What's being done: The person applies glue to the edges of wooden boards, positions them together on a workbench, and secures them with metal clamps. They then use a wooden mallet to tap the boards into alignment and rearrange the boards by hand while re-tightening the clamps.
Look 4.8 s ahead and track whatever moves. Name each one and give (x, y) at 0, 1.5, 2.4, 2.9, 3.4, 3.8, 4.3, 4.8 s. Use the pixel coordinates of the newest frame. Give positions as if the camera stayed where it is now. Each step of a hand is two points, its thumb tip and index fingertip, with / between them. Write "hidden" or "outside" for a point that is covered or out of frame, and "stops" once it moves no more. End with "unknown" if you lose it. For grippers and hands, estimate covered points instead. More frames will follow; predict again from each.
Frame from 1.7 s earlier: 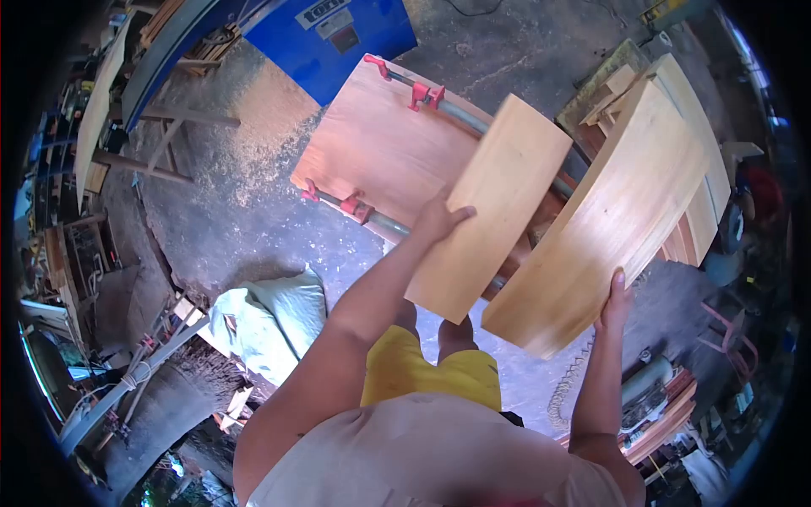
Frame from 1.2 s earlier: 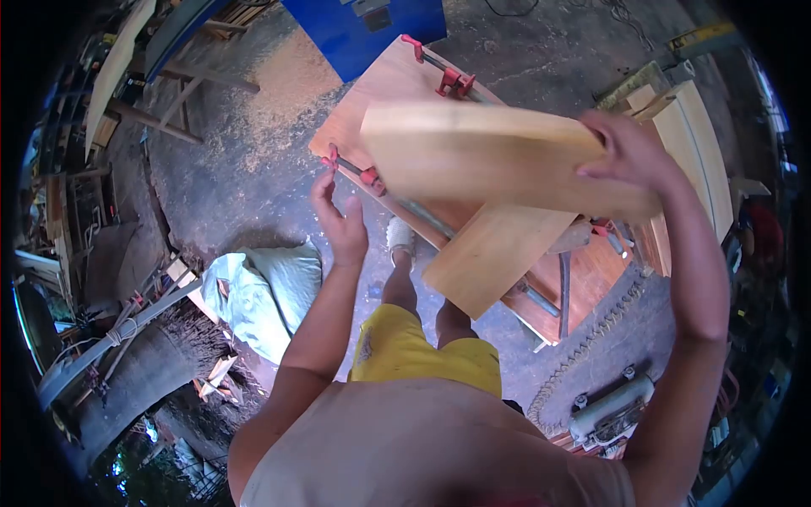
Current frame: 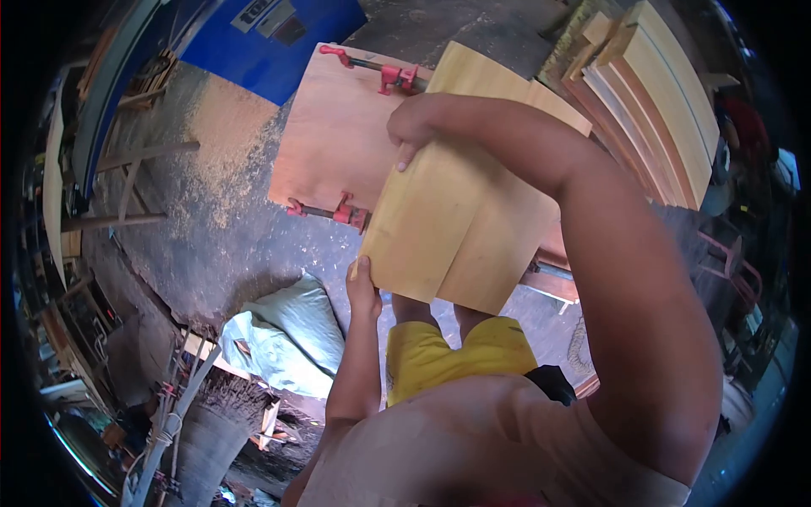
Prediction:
wide light wooden board: (437, 190) (435, 165) (447, 164) (446, 165) (440, 185) (439, 198) (435, 212) (431, 201)
narrow light wooden board: (509, 222) (514, 196) (519, 193) (518, 191) (508, 201) (509, 208) (504, 211) (511, 217)
left hand: (361, 256)/(368, 254) (424, 171)/(403, 158) (484, 201)/(484, 162) (487, 201)/(491, 167) (443, 288)/(465, 242) (440, 284)/(471, 241) (429, 292)/(412, 273) (436, 286)/(439, 282)
right hand: (407, 168)/(415, 143) (556, 158)/(556, 157) (535, 193)/(556, 177) (534, 197)/(553, 186) (531, 218)/(527, 213) (537, 217)/(527, 213) (533, 214)/(526, 209) (531, 224)/(526, 214)

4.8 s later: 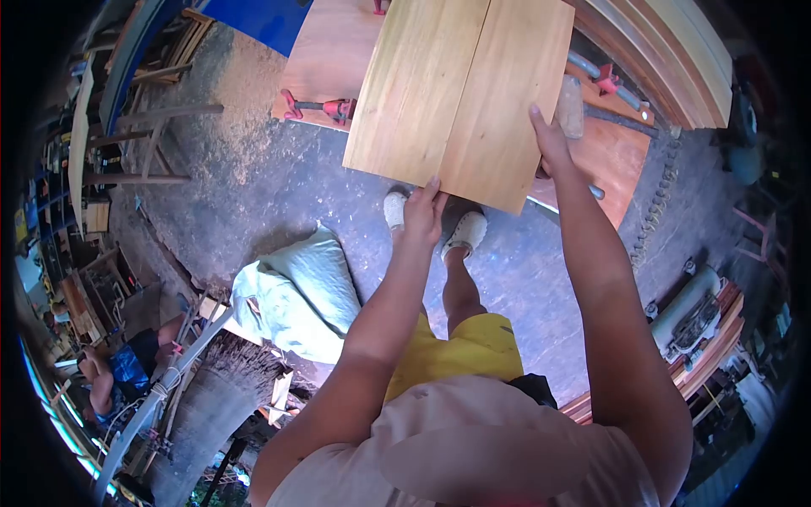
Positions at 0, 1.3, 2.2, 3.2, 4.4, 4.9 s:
wide light wooden board: (418, 82) (426, 56) stops
narrow light wooden board: (509, 99) (511, 90) (514, 87) (514, 83) (529, 91) (521, 88)
left hand: (431, 179)/(436, 178) (437, 182)/(443, 192) (412, 54)/(393, 44) (388, 44)/(389, 36) (369, 81)/(374, 66) (419, 47)/(403, 28)
right hand: (533, 105)/(532, 107) (519, 111)/(531, 107) (538, 99)/(532, 107) (546, 82)/(544, 87) (550, 87)/(554, 93) (533, 87)/(541, 90)

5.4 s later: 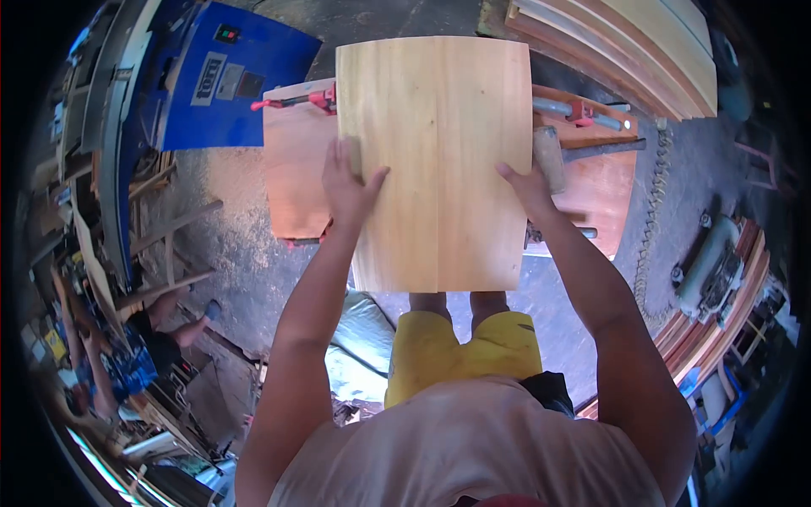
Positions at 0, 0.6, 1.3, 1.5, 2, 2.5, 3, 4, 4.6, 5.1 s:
pipe clamp with red jaws: (322, 237) (322, 237) (322, 237) (322, 237) (322, 237) (322, 237) (341, 236) (342, 237) (303, 238) (303, 238)
left hand: (376, 166)/(344, 138) (447, 155)/(440, 115) (453, 205)/(441, 164) (453, 203)/(441, 162) unknown
right hand: (499, 163)/(509, 152) (497, 165)/(508, 155) (496, 163)/(508, 160) (497, 162)/(507, 159) (498, 164)/(509, 159) (505, 168)/(509, 163) (512, 166)/(516, 164) (514, 178)/(513, 181) (516, 162)/(511, 163) (520, 164)/(514, 169)

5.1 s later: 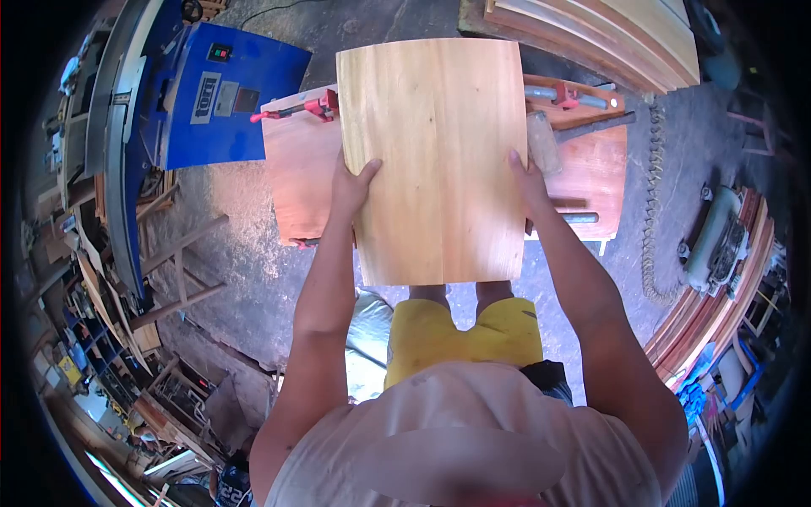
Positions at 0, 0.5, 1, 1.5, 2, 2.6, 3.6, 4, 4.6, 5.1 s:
wide light wooden board: (393, 158) (378, 159) (384, 162) (384, 162) (384, 161) (385, 173) (384, 194) (388, 202) (385, 197) (386, 191)
narrow light wooden board: (484, 156) (472, 156) (472, 155) (479, 154) (473, 156) (473, 165) (455, 190) (468, 190) (469, 194) (469, 186)
pipe clamp with red jaws: (310, 241) (310, 241) (310, 241) (327, 225) (333, 231) stops
left hand: (377, 161)/(355, 140) (367, 162)/(350, 145) (294, 140)/(284, 133) (339, 217)/(338, 221) (397, 175)/(373, 143) (434, 190)/(423, 155) (433, 272)/(435, 263) stops
right hand: (512, 150)/(507, 156) (499, 152)/(498, 151) (493, 149)/(497, 146) (496, 116)/(501, 124) (492, 114)/(498, 119) (444, 189)/(449, 148) (430, 192)/(422, 166) (430, 194)/(427, 162) (430, 196)/(428, 162) unknown

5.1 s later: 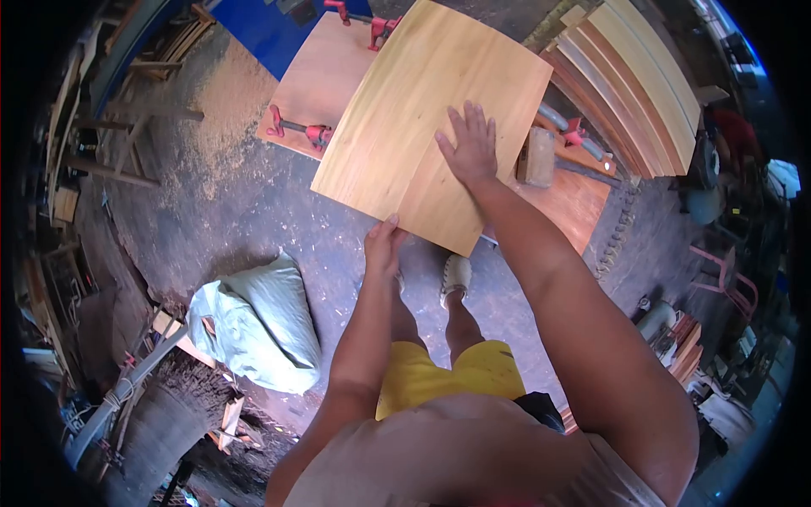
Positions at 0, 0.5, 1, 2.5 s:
wide light wooden board: (399, 114) (395, 98) (413, 94) (405, 86)
narrow light wooden board: (477, 142) (481, 133) (493, 124) (478, 107)
left hand: (392, 216)/(397, 216) (387, 242)/(384, 243) (411, 94)/(403, 63) (406, 104)/(406, 68)

